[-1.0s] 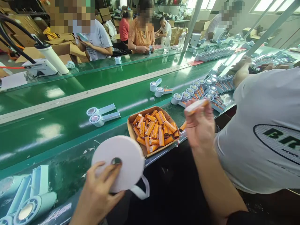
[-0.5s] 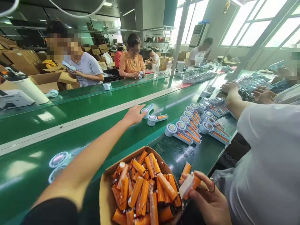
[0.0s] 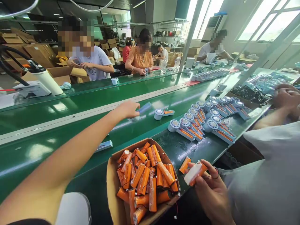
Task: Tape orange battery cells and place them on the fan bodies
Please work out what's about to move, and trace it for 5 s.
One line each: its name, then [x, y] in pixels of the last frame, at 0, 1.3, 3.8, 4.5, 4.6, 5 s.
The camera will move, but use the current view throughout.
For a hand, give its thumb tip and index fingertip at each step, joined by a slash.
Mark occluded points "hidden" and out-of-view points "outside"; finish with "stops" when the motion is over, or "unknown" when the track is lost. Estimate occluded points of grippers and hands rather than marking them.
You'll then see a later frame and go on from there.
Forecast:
white tape roll: [73, 211] [73, 211] hidden outside stops
orange battery cell: [196, 173] [144, 129] [153, 132] stops
orange battery cell: hidden hidden [191, 190] [148, 131] [142, 127] [135, 133]
light blue fan body: [142, 109] [141, 129] [145, 132] stops
light blue fan body: [102, 147] [102, 147] [102, 147] [136, 135] stops
left hand: [138, 115]/[138, 113] [142, 129]/[142, 122] unknown
right hand: [197, 177]/[199, 163] [142, 132]/[142, 130] [191, 184]/[198, 157] [145, 135]/[149, 121] [140, 131]/[140, 121] [140, 137]/[135, 134]

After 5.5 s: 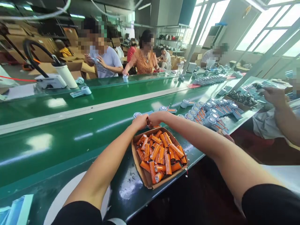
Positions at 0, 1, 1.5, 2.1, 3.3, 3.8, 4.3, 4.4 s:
white tape roll: [79, 201] [77, 210] [52, 198] [97, 192] [128, 191] [75, 215] stops
orange battery cell: [143, 120] [128, 118] stops
orange battery cell: hidden hidden hidden [153, 175] [159, 183] [169, 164] [177, 169] [152, 162]
light blue fan body: [140, 124] [125, 123] stops
light blue fan body: [142, 114] [104, 178] [104, 168] [104, 168] [104, 168] [110, 161] [98, 148] [100, 142]
left hand: [146, 121]/[147, 119] outside/[79, 217] outside/[57, 203] [97, 224]/[95, 202] outside/[125, 196] [118, 162]/[111, 155] [105, 148]/[108, 146] [102, 144]/[108, 140]
right hand: [150, 127]/[149, 125] [120, 173]/[101, 161] outside [151, 174]/[149, 160] [158, 176]/[156, 164] [166, 165]/[170, 143] [172, 172]/[174, 151] [150, 162]/[153, 143]

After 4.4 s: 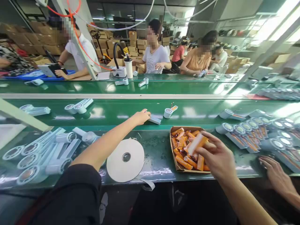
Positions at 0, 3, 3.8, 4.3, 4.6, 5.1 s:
white tape roll: [126, 159] [128, 157] [81, 153] [136, 157] [139, 160] [148, 159]
orange battery cell: [197, 144] [183, 117] stops
orange battery cell: hidden hidden hidden hidden [189, 139] [176, 160]
light blue fan body: [152, 118] [185, 115] stops
left hand: [146, 122]/[150, 122] [133, 173]/[130, 152] [115, 170]/[105, 154] [139, 180]/[138, 160] [138, 181]/[140, 164] [146, 177]/[151, 165]
right hand: [193, 145]/[196, 134] [251, 181]/[231, 170] [151, 217]/[150, 219] [182, 138]/[178, 139] [189, 136]/[185, 136] [182, 163]/[181, 164]

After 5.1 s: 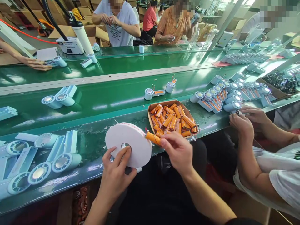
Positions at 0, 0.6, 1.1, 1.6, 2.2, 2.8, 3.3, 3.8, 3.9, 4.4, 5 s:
white tape roll: [128, 145] [147, 161] [119, 147] stops
orange battery cell: [154, 139] [192, 133] [193, 129] [195, 125] [133, 97] hidden hidden [142, 99] [142, 97] [146, 98] [149, 91]
light blue fan body: [67, 97] [67, 97] [72, 92] [121, 98] [127, 98] [128, 102] [129, 102] [138, 99] [139, 97] [142, 98] [145, 93]
left hand: [130, 162]/[131, 151] [145, 174]/[141, 156] [89, 102]/[82, 97] [116, 107]/[122, 103] [128, 98]/[129, 100] [132, 99]/[132, 101] [134, 98]/[134, 100] [141, 98]/[138, 95] [141, 98]/[139, 94] [142, 96]/[139, 95] [142, 92]/[142, 91]
right hand: [159, 141]/[159, 141] [182, 132]/[179, 127] unknown

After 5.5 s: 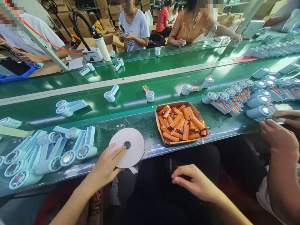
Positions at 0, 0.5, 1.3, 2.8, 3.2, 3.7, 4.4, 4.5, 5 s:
white tape roll: [127, 147] [131, 145] [139, 140] [120, 139] [120, 139] [120, 139] [120, 139] [120, 139] [124, 136]
orange battery cell: hidden hidden [181, 131] [209, 143] [204, 110] [139, 103] [139, 92] stops
light blue fan body: [111, 94] [111, 94] [111, 94] [126, 90] [130, 97] [136, 105] [138, 98] stops
right hand: [172, 180]/[171, 180] [148, 187]/[150, 182] [183, 135]/[185, 130] [210, 145]/[215, 134] [194, 113]/[199, 104] [136, 106]/[133, 103] [157, 133]/[159, 136] [174, 165]/[181, 168] [153, 159]/[151, 143]

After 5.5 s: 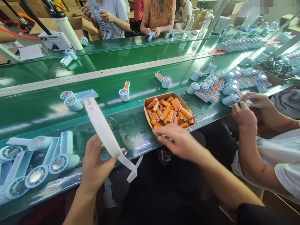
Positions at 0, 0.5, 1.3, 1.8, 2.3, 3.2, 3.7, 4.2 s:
white tape roll: [102, 127] [134, 133] [136, 135] [134, 136] [132, 134] [132, 149] [124, 151] [124, 151]
orange battery cell: hidden [172, 112] [182, 126] [176, 143] [166, 136] [235, 111] [208, 135] [130, 87]
light blue fan body: [79, 101] [79, 101] [79, 101] [79, 101] [79, 101] [79, 101] [110, 94] [113, 99]
left hand: [120, 146]/[109, 132] [130, 150]/[131, 134] [132, 152]/[137, 137] [128, 153]/[140, 139] [129, 154]/[140, 141] [135, 172]/[136, 150] [113, 101]/[113, 101] [113, 106]/[117, 105]
right hand: [155, 143]/[148, 137] [182, 109]/[183, 101] [197, 128]/[193, 122] [173, 134]/[170, 123] [161, 144]/[159, 141] [223, 116]/[221, 117] [205, 137]/[209, 128] [129, 93]/[126, 83]

